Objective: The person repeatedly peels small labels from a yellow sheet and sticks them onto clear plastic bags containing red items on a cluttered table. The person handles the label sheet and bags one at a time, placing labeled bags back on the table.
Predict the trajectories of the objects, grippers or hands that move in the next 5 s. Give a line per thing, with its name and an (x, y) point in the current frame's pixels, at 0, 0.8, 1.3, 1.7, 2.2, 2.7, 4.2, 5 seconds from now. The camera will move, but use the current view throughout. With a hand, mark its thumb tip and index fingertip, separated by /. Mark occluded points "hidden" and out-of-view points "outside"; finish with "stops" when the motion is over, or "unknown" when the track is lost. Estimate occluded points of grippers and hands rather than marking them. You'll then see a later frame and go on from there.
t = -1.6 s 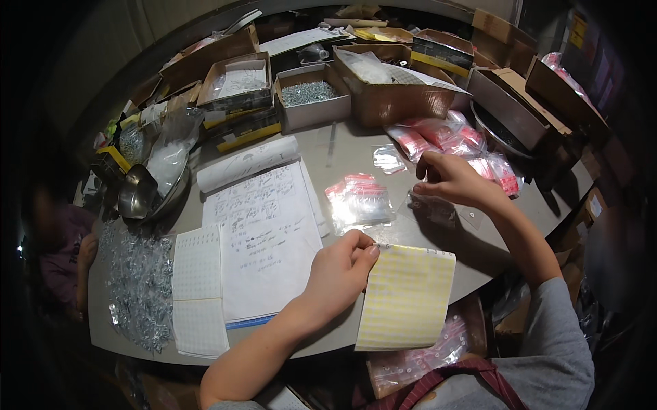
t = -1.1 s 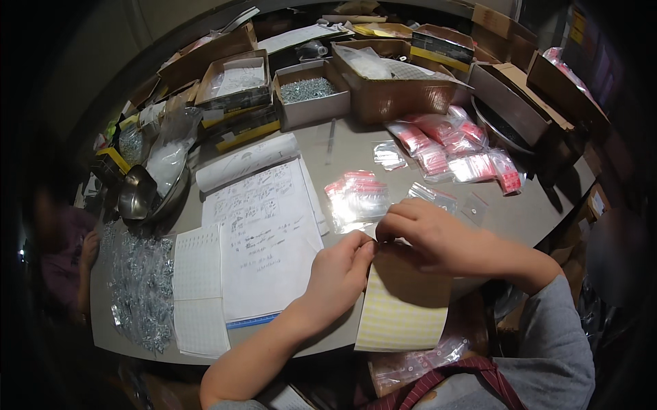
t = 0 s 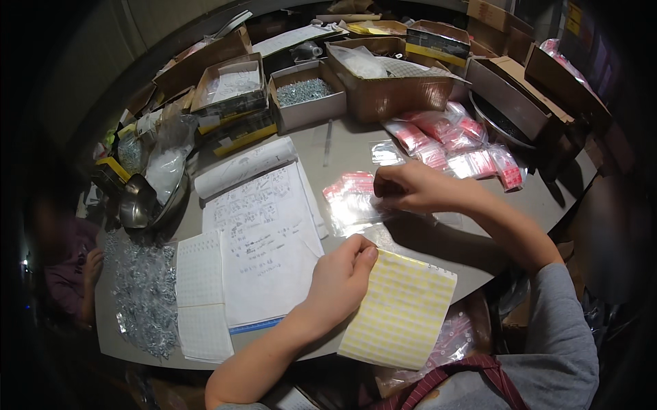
yellow label sheet: (398, 307) (402, 295) (390, 302) (392, 299) (392, 299) (393, 299) (388, 293) (352, 272)
small clear zip bag: (374, 207) (426, 195) (426, 195) hidden hidden hidden hidden hidden
small clear zip bag: hidden hidden (371, 202) (372, 206) (387, 203) (393, 199) hidden hidden
bunch of labeled clear bags: hidden hidden hidden hidden hidden hidden (445, 216) (430, 234)
left hand: (373, 250)/(371, 252) (374, 249)/(375, 246) (378, 259)/(373, 253) (378, 256)/(374, 253) (381, 257)/(376, 253) (381, 258)/(374, 252) (368, 253)/(364, 256) (306, 211)/(316, 222)
right hand: (384, 205)/(386, 193) (427, 255)/(423, 242) (426, 261)/(418, 250) (393, 205)/(395, 196) (392, 199)/(393, 190) (402, 189)/(398, 179) (463, 252)/(454, 198) (440, 279)/(431, 222)

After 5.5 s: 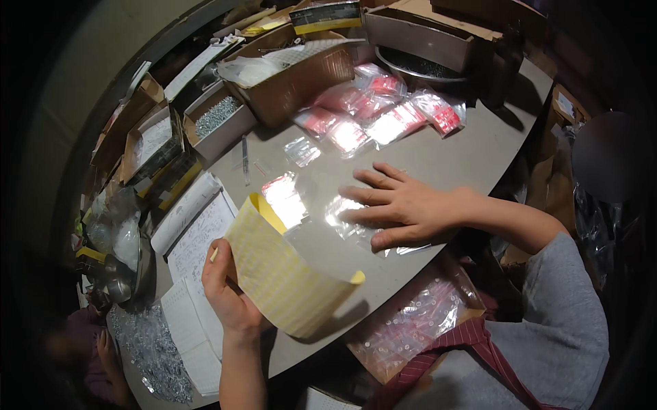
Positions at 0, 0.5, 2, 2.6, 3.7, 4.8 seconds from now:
yellow label sheet: (282, 275) (285, 288) (334, 292) (337, 294) (322, 280) (334, 292)
bunch of labeled clear bags: (368, 220) (399, 326) hidden hidden hidden hidden
small clear zip bag: hidden hidden (300, 208) (340, 188) (388, 269) hidden
left hand: (218, 241)/(233, 243) (227, 243)/(243, 240) (309, 250)/(305, 245) (313, 255)/(307, 242) (273, 246)/(277, 248) (311, 260)/(292, 231)
right hand: (378, 240)/(349, 215) (447, 322)/(428, 325) (304, 199)/(304, 189) (331, 187)/(333, 172) (422, 272)/(396, 259) (329, 257)/(300, 222)

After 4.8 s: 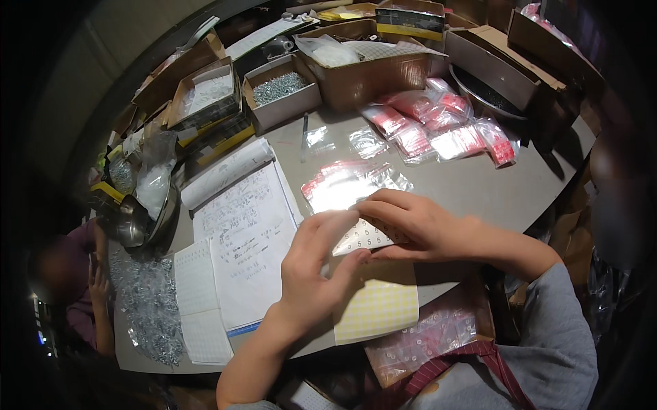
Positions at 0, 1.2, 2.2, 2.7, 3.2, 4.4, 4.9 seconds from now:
yellow label sheet: (376, 287) (382, 293) (386, 290) (390, 288) (389, 290) (383, 292) (378, 303)
left hand: (362, 250)/(353, 217) (358, 245)/(356, 246) (354, 241)/(360, 240) (358, 242)/(356, 244) (358, 241)/(347, 257) (354, 242)/(349, 245) (349, 240)/(347, 247)
right hand: (377, 252)/(359, 211) (389, 246)/(374, 232) (405, 185)/(403, 172) (422, 196)/(416, 182) (407, 248)/(381, 223) (383, 244)/(371, 228) (381, 250)/(372, 236)

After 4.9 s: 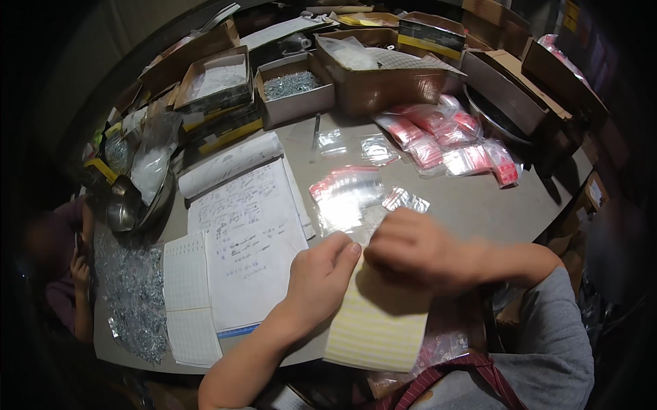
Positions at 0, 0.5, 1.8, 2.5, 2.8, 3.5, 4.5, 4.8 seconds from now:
yellow label sheet: (380, 313) (384, 304) (383, 304) (379, 308) (383, 304) stops
small clear zip bag: (361, 195) (400, 203) hidden hidden hidden hidden hidden hidden
small clear zip bag: hidden hidden hidden (360, 199) (386, 196) (418, 207) hidden hidden
small clear zip bag: hidden hidden hidden hidden hidden (365, 195) (373, 195) (391, 197)
left hand: (355, 247)/(351, 254) (360, 248)/(350, 256) (360, 248)/(356, 246) (352, 245)/(355, 250) (357, 246)/(357, 250) (366, 261)/(362, 251) (362, 254)/(358, 246) (366, 255)/(358, 246)
right hand: (388, 259)/(381, 245) (392, 189)/(400, 175) (389, 232)/(387, 217) (376, 194)/(379, 189) (381, 182)/(387, 170) (416, 257)/(404, 245) (377, 181)/(377, 173) (405, 193)/(418, 181)

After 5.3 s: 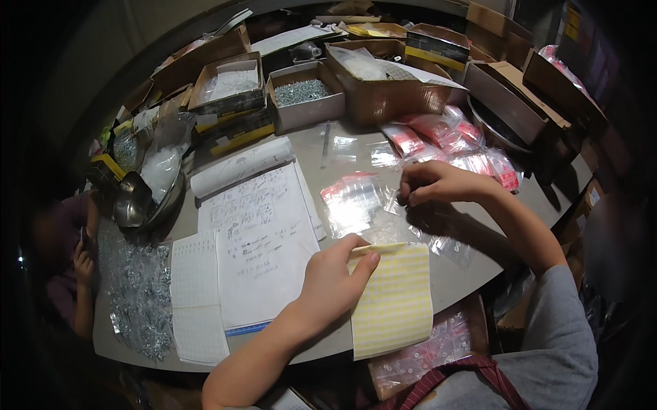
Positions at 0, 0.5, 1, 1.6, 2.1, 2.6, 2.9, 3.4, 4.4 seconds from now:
yellow label sheet: (391, 299) (388, 299) (389, 296) (391, 297) (393, 312) (387, 304) (378, 289) (385, 290) (386, 290)
bunch of labeled clear bags: (441, 240) (441, 240) (441, 240) (449, 335) hidden hidden hidden hidden hidden
small clear zip bag: hidden hidden hidden hidden hidden hidden (368, 197) (378, 193) (396, 192)
left hand: (373, 257)/(366, 251) (367, 259)/(362, 249) (368, 255)/(363, 252) (358, 255)/(351, 252) (372, 278)/(375, 269) (364, 261)/(361, 253) (355, 241)/(357, 242) (364, 248)/(358, 244) (363, 248)/(357, 241)
right hand: (413, 205)/(407, 199) (408, 209)/(401, 195) (428, 212)/(424, 188) (468, 338)/(455, 340) (427, 270)/(426, 257) (421, 254)/(416, 242) (416, 244)/(408, 233) (389, 192)/(398, 184) (401, 182)/(397, 166)

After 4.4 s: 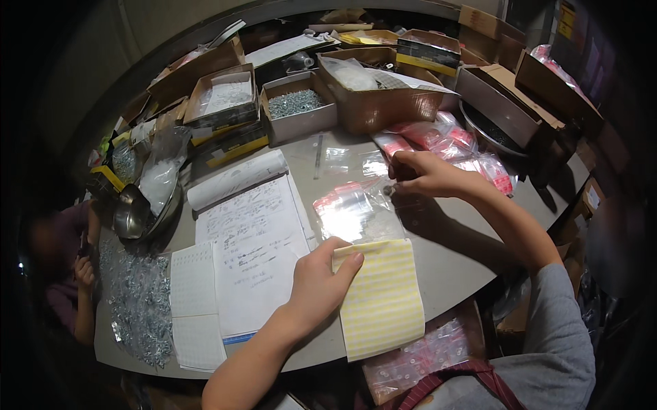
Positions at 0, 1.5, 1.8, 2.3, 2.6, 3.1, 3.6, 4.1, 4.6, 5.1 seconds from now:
yellow label sheet: (381, 298) (380, 314) (376, 312) (381, 318) (375, 305) (381, 301) (381, 307) (385, 308) (385, 322) (390, 319)
small clear zip bag: (390, 201) (418, 223) (447, 321) hidden hidden hidden hidden hidden hidden hidden
small clear zip bag: hidden hidden hidden hidden (387, 168) (369, 170) (430, 240) (423, 238) (414, 244) (437, 275)
left hand: (357, 258)/(351, 251) (371, 277)/(367, 268) (357, 276)/(356, 270) (360, 283)/(364, 275) (354, 265)/(356, 261) (359, 260)/(355, 253) (364, 267)/(360, 262) (365, 271)/(360, 264) (374, 290)/(369, 282) (374, 289)/(371, 284)
right hand: (395, 191)/(391, 175) (425, 221)/(419, 197) (431, 308)/(417, 286) (434, 286)/(428, 264) (426, 259)/(420, 245) (376, 178)/(372, 167) (450, 234)/(433, 217) (430, 236)/(429, 229) (425, 248)/(424, 240) (439, 268)/(423, 233)

